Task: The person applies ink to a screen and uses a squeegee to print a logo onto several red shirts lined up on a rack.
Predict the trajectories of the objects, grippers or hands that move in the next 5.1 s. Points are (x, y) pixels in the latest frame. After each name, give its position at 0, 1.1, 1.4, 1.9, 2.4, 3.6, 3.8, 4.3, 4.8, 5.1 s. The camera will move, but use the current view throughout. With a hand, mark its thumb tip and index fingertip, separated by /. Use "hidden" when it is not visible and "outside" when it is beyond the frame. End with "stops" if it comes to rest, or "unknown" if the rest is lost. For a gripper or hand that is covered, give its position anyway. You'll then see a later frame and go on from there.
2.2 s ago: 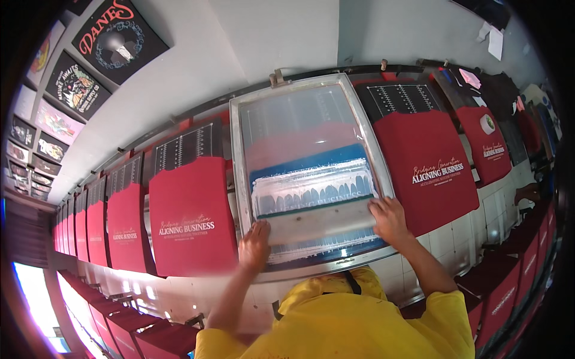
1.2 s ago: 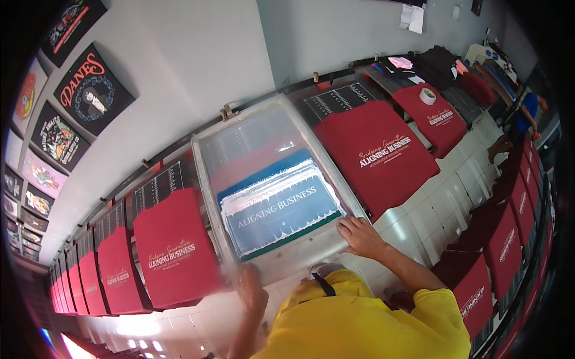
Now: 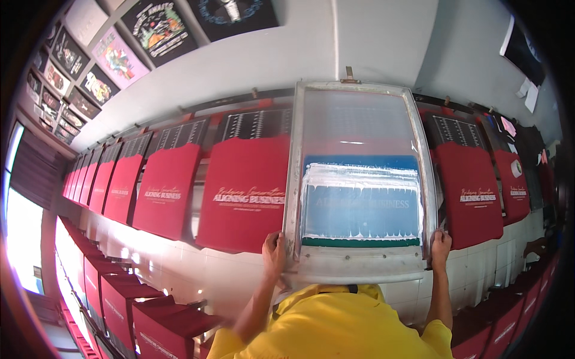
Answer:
metal-framed printing screen: (361, 175) (245, 161) stops
metal squeegee with green blade: (360, 260) (248, 238) (244, 238) (247, 237) (230, 232) (240, 192) (236, 232) (243, 184) (236, 221) (241, 235)
left hand: (281, 235)/(281, 234) (186, 207)/(191, 215) (186, 211)/(190, 216) (189, 213)/(190, 213) (188, 239)/(194, 226) (196, 196)/(203, 185) (193, 235)/(201, 221) (201, 187)/(208, 179) (192, 222)/(198, 211) (197, 240)/(202, 228)
right hand: (438, 230)/(434, 233) (333, 216)/(334, 219) (329, 217)/(329, 221) (326, 216)/(330, 216) (287, 255)/(278, 230) (293, 203)/(291, 199) (289, 241)/(286, 234) (295, 189)/(294, 188) (290, 228)/(288, 223) (279, 253)/(283, 238)

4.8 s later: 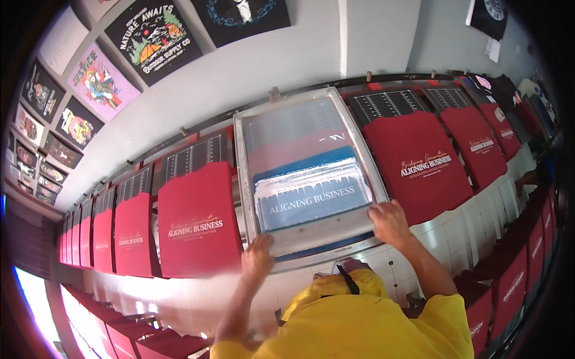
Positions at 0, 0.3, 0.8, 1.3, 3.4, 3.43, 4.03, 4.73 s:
metal-framed printing screen: (305, 172) (305, 172) (319, 167) (309, 170) (203, 201) (200, 202) stops
metal squeegee with green blade: (321, 232) (322, 247) (323, 247) (322, 248) (223, 269) (221, 270) (213, 263) (208, 227)
left hand: (265, 253)/(270, 238) (270, 271)/(274, 256) (248, 249)/(242, 242) (242, 249)/(246, 257) (173, 263)/(170, 257) (174, 266)/(170, 259) (180, 274)/(183, 263) (176, 238)/(179, 231)
right hand: (375, 219)/(372, 215) (364, 249)/(366, 232) (382, 212)/(388, 204) (387, 206)/(384, 211) (286, 239)/(292, 233) (282, 245)/(287, 236) (258, 265)/(253, 257) (252, 222)/(249, 219)

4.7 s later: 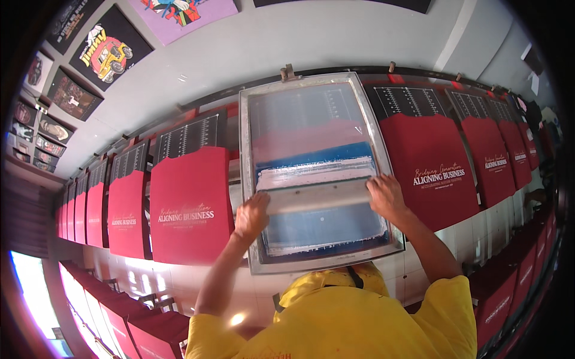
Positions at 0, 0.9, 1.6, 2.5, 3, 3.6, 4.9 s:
metal-framed printing screen: (315, 168) (315, 168) (315, 168) (318, 162) (305, 167) (306, 170) (304, 159)
metal squeegee with green blade: (318, 197) (319, 201) (325, 252) (319, 252) (324, 258) (328, 255) (324, 244)
left hand: (260, 209)/(267, 200) (262, 213)/(269, 201) (269, 265)/(277, 253) (237, 240)/(241, 246) (238, 248)/(242, 251) (237, 255)/(239, 257) (239, 246)/(238, 247)
right hand: (375, 193)/(372, 189) (376, 198)/(373, 194) (376, 252)/(377, 241) (391, 212)/(393, 208) (403, 211)/(402, 207) (400, 199)/(399, 194) (394, 195)/(393, 191)

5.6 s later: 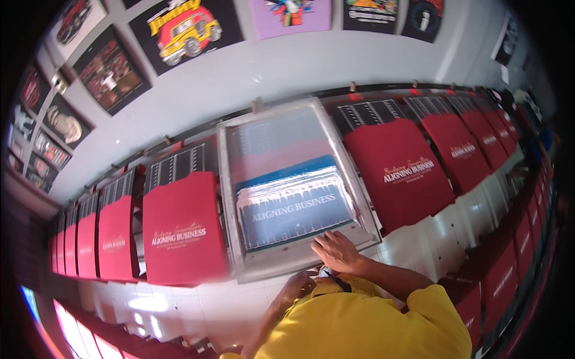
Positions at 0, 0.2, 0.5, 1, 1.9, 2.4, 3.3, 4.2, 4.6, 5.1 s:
metal squeegee with green blade: (301, 249) (299, 245) (292, 201) (286, 194) (300, 242) (304, 253) (303, 245) (295, 229) (304, 251) (308, 253)
left hand: (307, 273)/(317, 277) (306, 269)/(318, 275) (305, 270)/(316, 274) (307, 268)/(315, 275) (257, 257)/(260, 248) (255, 264)/(261, 254) (254, 262)/(259, 248) (249, 247)/(249, 235) (256, 276)/(261, 261) (237, 254)/(233, 249)
right hand: (324, 254)/(319, 246) (325, 246)/(320, 238) (313, 204)/(308, 199) (314, 196)/(314, 189) (346, 233)/(341, 228) (354, 239)/(352, 236) (351, 231)/(348, 226) (342, 217)/(343, 215) (340, 257)/(345, 238) (364, 214)/(369, 205)

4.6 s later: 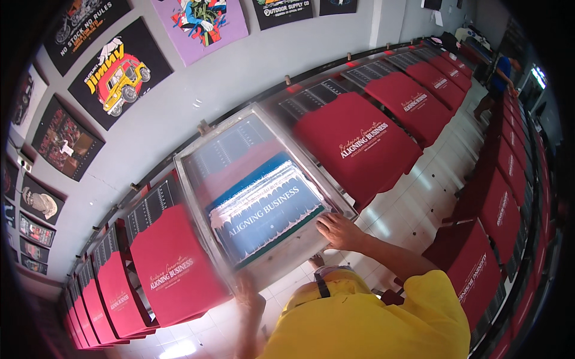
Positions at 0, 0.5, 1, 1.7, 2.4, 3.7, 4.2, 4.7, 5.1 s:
metal squeegee with green blade: (287, 251) (291, 252) (291, 260) (297, 255) (296, 246) (296, 248) (297, 249) (265, 208) (292, 241)
left hand: (250, 290)/(250, 274) (226, 276)/(221, 272) (220, 275)/(227, 280) (227, 280)/(233, 283) (235, 272)/(239, 274) (272, 285)/(269, 270) (267, 277)/(266, 269) (233, 239)/(233, 235) (258, 268)/(257, 261)
right hand: (324, 245)/(322, 225) (332, 196)/(335, 186) (337, 189)/(340, 196) (336, 187)/(337, 190) (330, 182)/(331, 184) (339, 225)/(324, 213) (339, 221)/(333, 217) (303, 181)/(297, 179) (330, 208)/(322, 205)

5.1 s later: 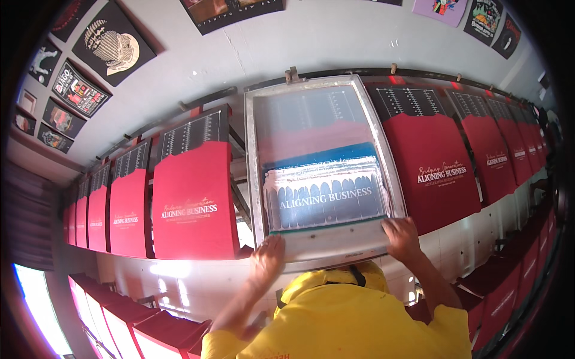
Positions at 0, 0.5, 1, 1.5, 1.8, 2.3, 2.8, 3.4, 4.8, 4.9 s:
metal-framed printing screen: (322, 171) (322, 171) (322, 171) (322, 171) (324, 168) (311, 173) (212, 193) (195, 188) (187, 193) (187, 193)
metal squeegee with green blade: (332, 241) (329, 196) (336, 242) (339, 251) (338, 249) (332, 254) (235, 268) (216, 254) (199, 254) (198, 248)
left hand: (276, 247)/(280, 239) (274, 206)/(278, 201) (281, 251)/(287, 242) (290, 272)/(284, 248) (268, 241)/(264, 241) (249, 241)/(250, 240) (173, 251)/(179, 254) (165, 239)/(170, 241) (169, 260)/(172, 252) (169, 252)/(172, 246)
right hand: (390, 232)/(385, 223) (384, 190)/(380, 186) (392, 235)/(388, 227) (386, 250)/(394, 228) (408, 207)/(408, 199) (412, 210)/(411, 205) (317, 233)/(318, 226) (287, 223)/(288, 217) (249, 266)/(241, 246) (243, 255)/(240, 245)

